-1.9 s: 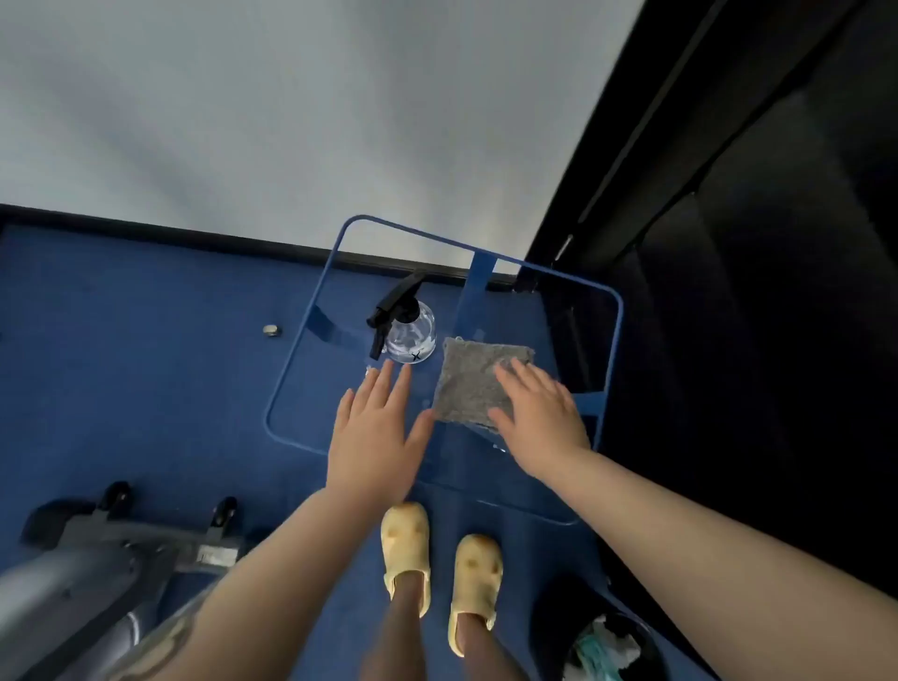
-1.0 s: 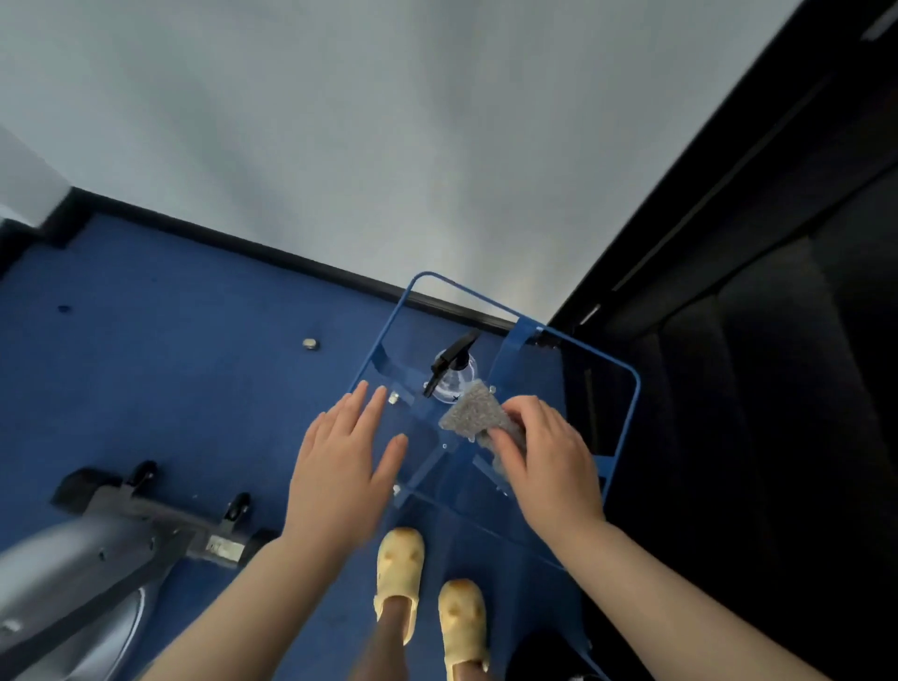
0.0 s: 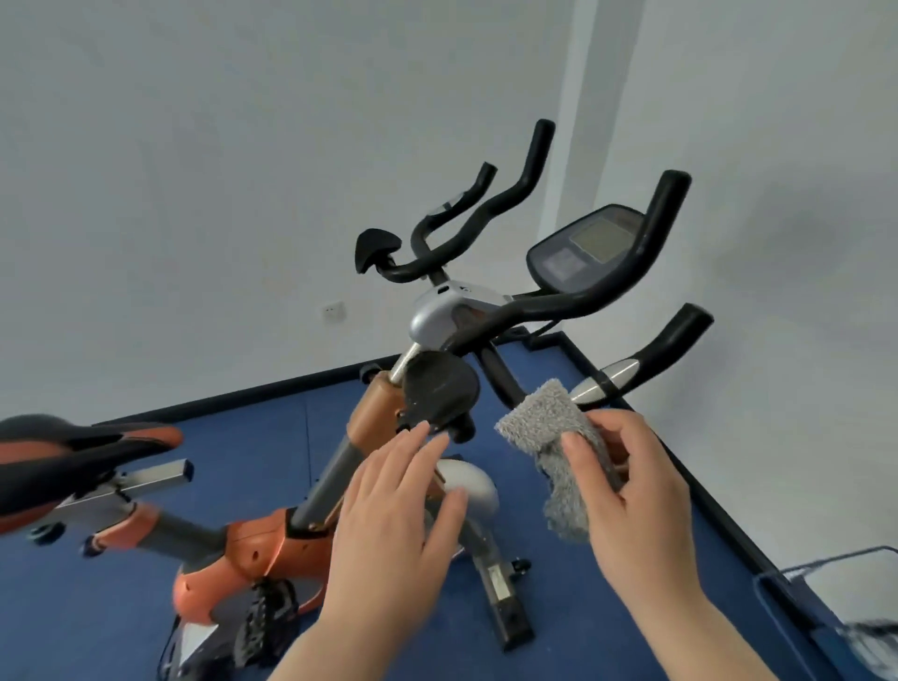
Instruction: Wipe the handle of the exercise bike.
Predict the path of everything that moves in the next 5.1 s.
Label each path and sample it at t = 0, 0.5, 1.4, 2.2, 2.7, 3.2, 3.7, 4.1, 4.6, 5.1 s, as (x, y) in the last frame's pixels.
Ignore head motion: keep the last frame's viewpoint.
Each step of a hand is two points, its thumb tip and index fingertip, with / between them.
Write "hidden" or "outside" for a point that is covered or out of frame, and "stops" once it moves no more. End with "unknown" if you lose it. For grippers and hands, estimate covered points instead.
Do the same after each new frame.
gray cleaning rag: (556, 442) (428, 369) (407, 386) (439, 359) (449, 368) (513, 370) (505, 380) (498, 373) (564, 389) (623, 355)
left hand: (461, 491)/(451, 434) (386, 403)/(392, 367) (383, 368)/(406, 355) (409, 361)/(422, 349) (415, 356)/(431, 345) (455, 364)/(466, 336) (451, 357)/(457, 340) (455, 360)/(462, 337) (536, 370)/(546, 367) (533, 371)/(541, 376)
right hand: (573, 438)/(573, 424) (436, 364)/(440, 348) (404, 375)/(409, 369) (438, 353)/(440, 347) (448, 368)/(453, 366) (512, 369)/(515, 361) (492, 366)/(512, 373) (491, 367)/(508, 366) (571, 400)/(569, 379) (653, 348)/(643, 337)

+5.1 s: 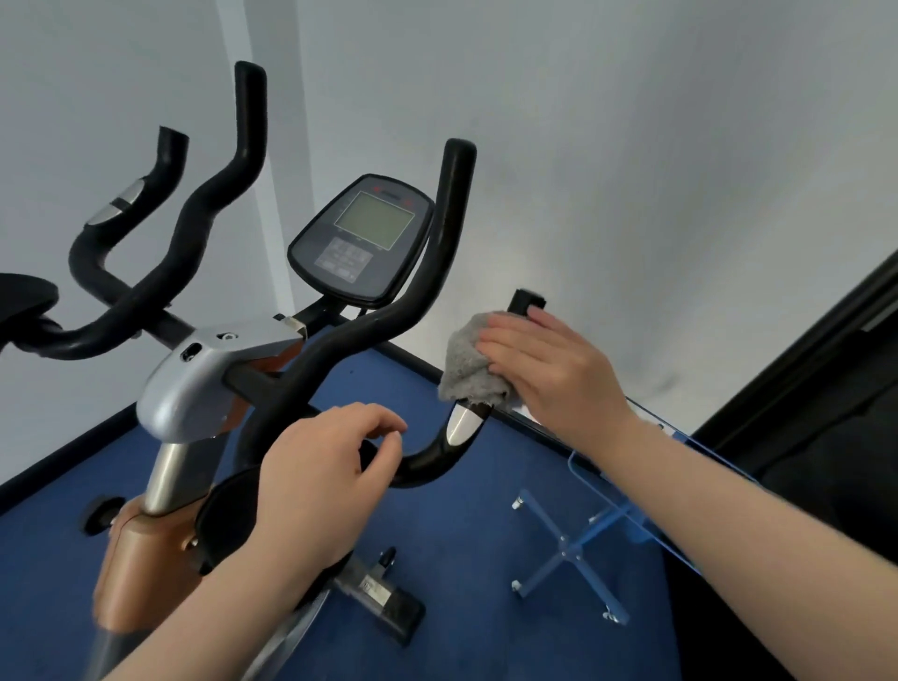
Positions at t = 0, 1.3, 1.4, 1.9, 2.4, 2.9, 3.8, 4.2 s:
gray cleaning rag: (474, 365) (334, 443) (327, 439) (351, 454) (347, 446) (245, 380) (279, 384) (358, 333)
left hand: (393, 434)/(405, 434) (248, 452)/(259, 428) (233, 455)/(239, 435) (189, 460)/(229, 442) (184, 472)/(217, 446) (222, 469)/(208, 453) (224, 455)/(217, 445) (230, 407)/(236, 398)
right hand: (503, 350)/(487, 339) (325, 432)/(341, 415) (315, 418)/(334, 413) (335, 442)/(342, 416) (323, 440)/(330, 418) (255, 379)/(218, 358) (281, 363)/(265, 372) (346, 314)/(358, 319)

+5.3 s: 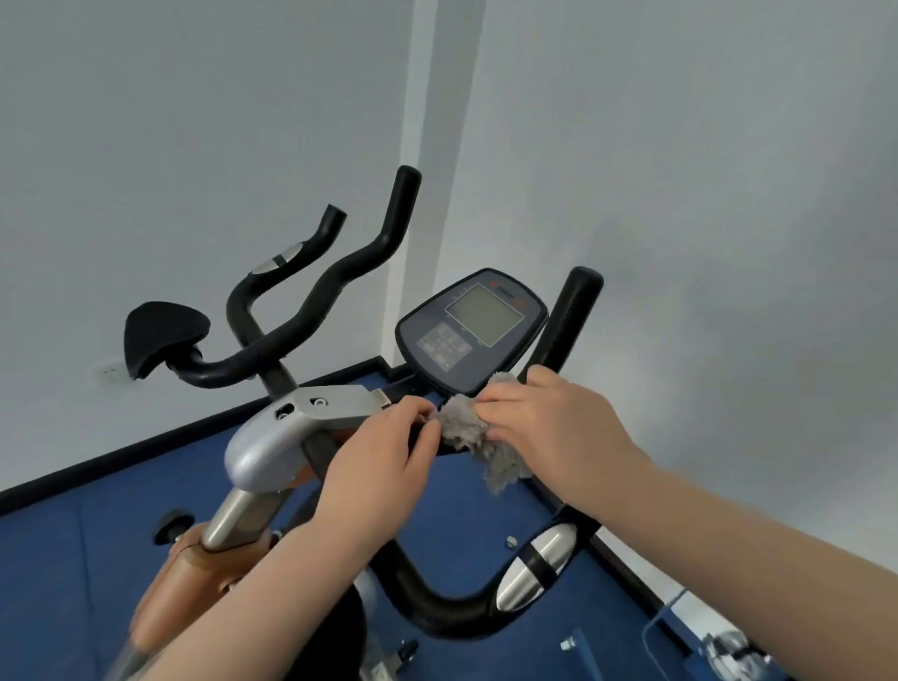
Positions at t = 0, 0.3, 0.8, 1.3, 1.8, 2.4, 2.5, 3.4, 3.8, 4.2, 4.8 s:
gray cleaning rag: (480, 431) (539, 271) (565, 296) (557, 306) (497, 381) (483, 391) (512, 367) (364, 513) (300, 476) (303, 467) (302, 434)
left hand: (436, 421)/(442, 416) (439, 423)/(448, 421) (437, 424)/(447, 421) (433, 426)/(443, 414) (430, 430)/(441, 412) (381, 446)/(388, 421) (356, 465)/(368, 443) (265, 521)/(295, 513) (262, 525)/(292, 508) (264, 526)/(293, 513) (266, 527)/(291, 526)
right hand: (491, 414)/(475, 415) (577, 272)/(559, 253) (578, 277)/(586, 252) (548, 352)/(536, 325) (505, 376)/(504, 378) (486, 372)/(487, 372) (513, 360)/(514, 368) (328, 469)/(350, 493) (285, 475)/(322, 479) (311, 466)/(308, 463) (303, 424)/(299, 399)

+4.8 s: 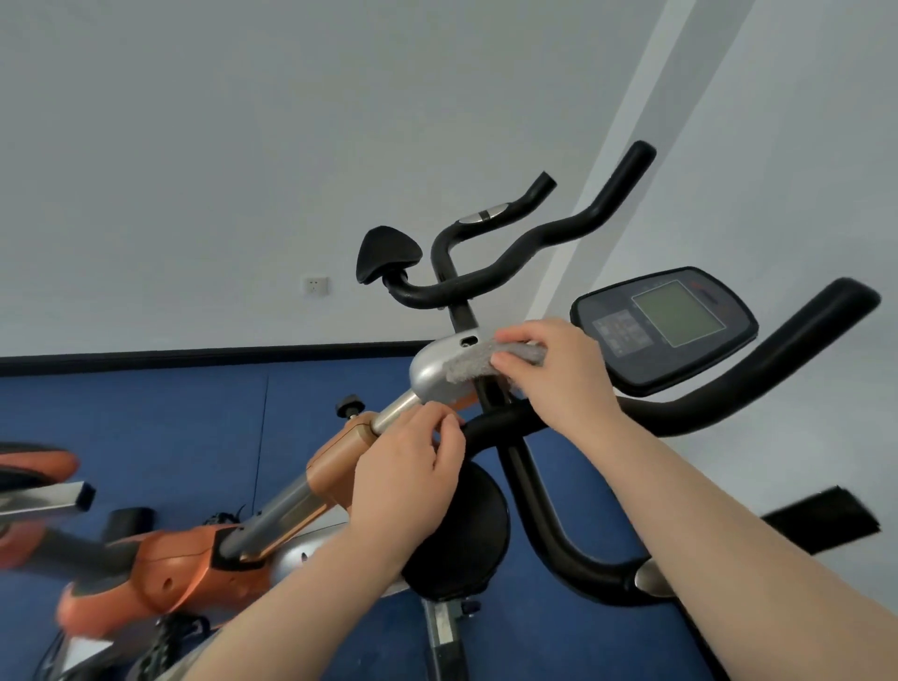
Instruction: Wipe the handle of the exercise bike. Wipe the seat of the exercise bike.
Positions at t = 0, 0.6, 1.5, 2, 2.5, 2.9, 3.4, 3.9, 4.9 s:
gray cleaning rag: (490, 361) (183, 573) outside outside outside outside (80, 231) (203, 200) (374, 243)
left hand: (451, 422)/(463, 431) outside outside outside outside outside (87, 185)/(113, 194) (236, 178)/(252, 189) (386, 223)/(397, 228)
right hand: (495, 352)/(494, 331) (174, 575)/(181, 541) outside outside outside outside (79, 231)/(89, 228) (197, 196)/(207, 199) (365, 248)/(377, 243)

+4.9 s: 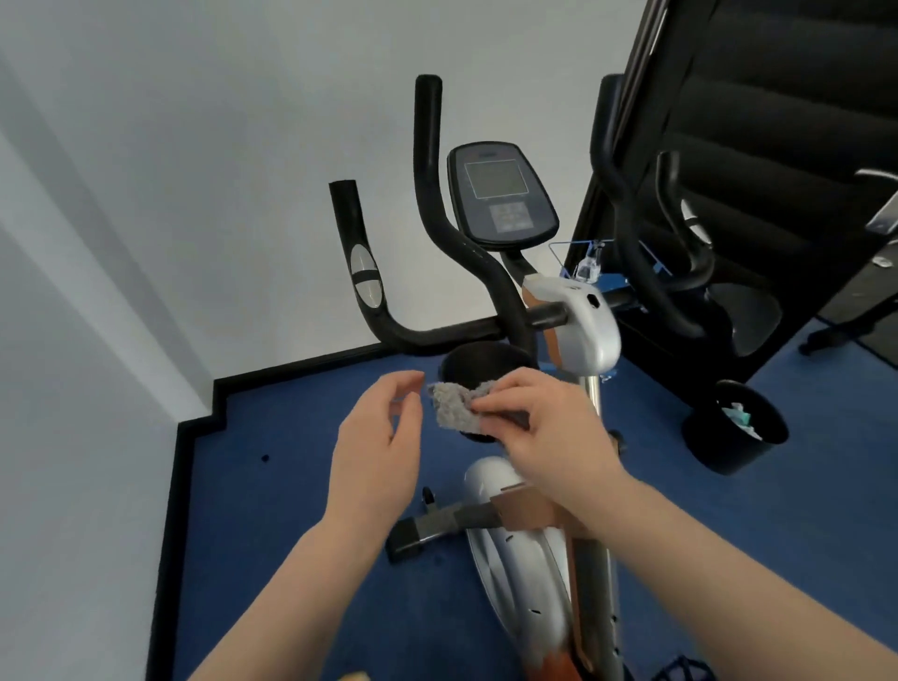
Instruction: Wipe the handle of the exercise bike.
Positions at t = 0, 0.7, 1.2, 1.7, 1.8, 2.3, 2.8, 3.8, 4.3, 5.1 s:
gray cleaning rag: (466, 406) (478, 357) (493, 410) (481, 462) (505, 443) (477, 363) (490, 341) (519, 320) (553, 262) (526, 306)
left hand: (411, 395)/(429, 375) (441, 361)/(465, 345) (443, 363)/(467, 350) (442, 362)/(466, 348) (442, 360)/(468, 349) (436, 358)/(469, 349) (459, 355)/(476, 341) (471, 322)/(484, 306) (467, 319)/(481, 300) (458, 319)/(477, 304)
right hand: (482, 416)/(469, 399) (501, 366)/(484, 351) (497, 433)/(495, 418) (487, 456)/(493, 452) (517, 430)/(522, 423) (481, 347)/(478, 334) (514, 345)/(497, 323) (526, 316)/(529, 311) (545, 252)/(550, 250) (507, 323)/(511, 297)

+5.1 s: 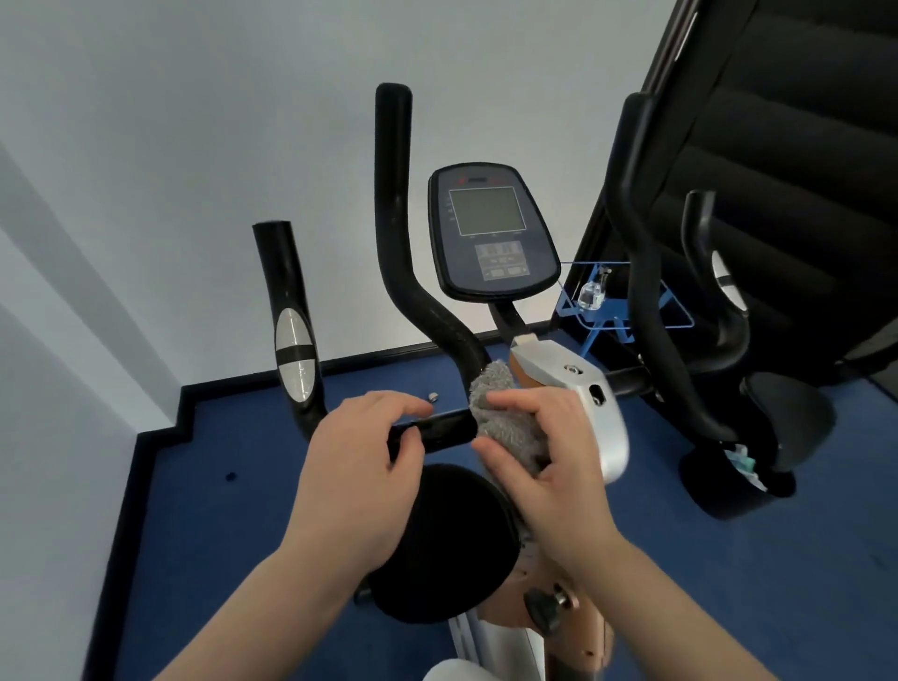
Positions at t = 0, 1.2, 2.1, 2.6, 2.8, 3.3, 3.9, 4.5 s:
gray cleaning rag: (505, 417) (508, 416) (421, 284) (393, 249) (412, 277) (410, 244) (396, 87) (411, 140)
left hand: (414, 425)/(440, 405) (422, 415)/(437, 402) (306, 253)/(299, 206) (313, 255)/(299, 209) (311, 256)/(300, 209) (304, 248)/(301, 212) stops
right hand: (478, 439)/(486, 401) (488, 396)/(491, 381) (394, 264)/(396, 258) (379, 235)/(366, 230) (396, 266)/(391, 246) (394, 243)/(382, 226) (372, 70)/(391, 42) (402, 120)/(411, 85)

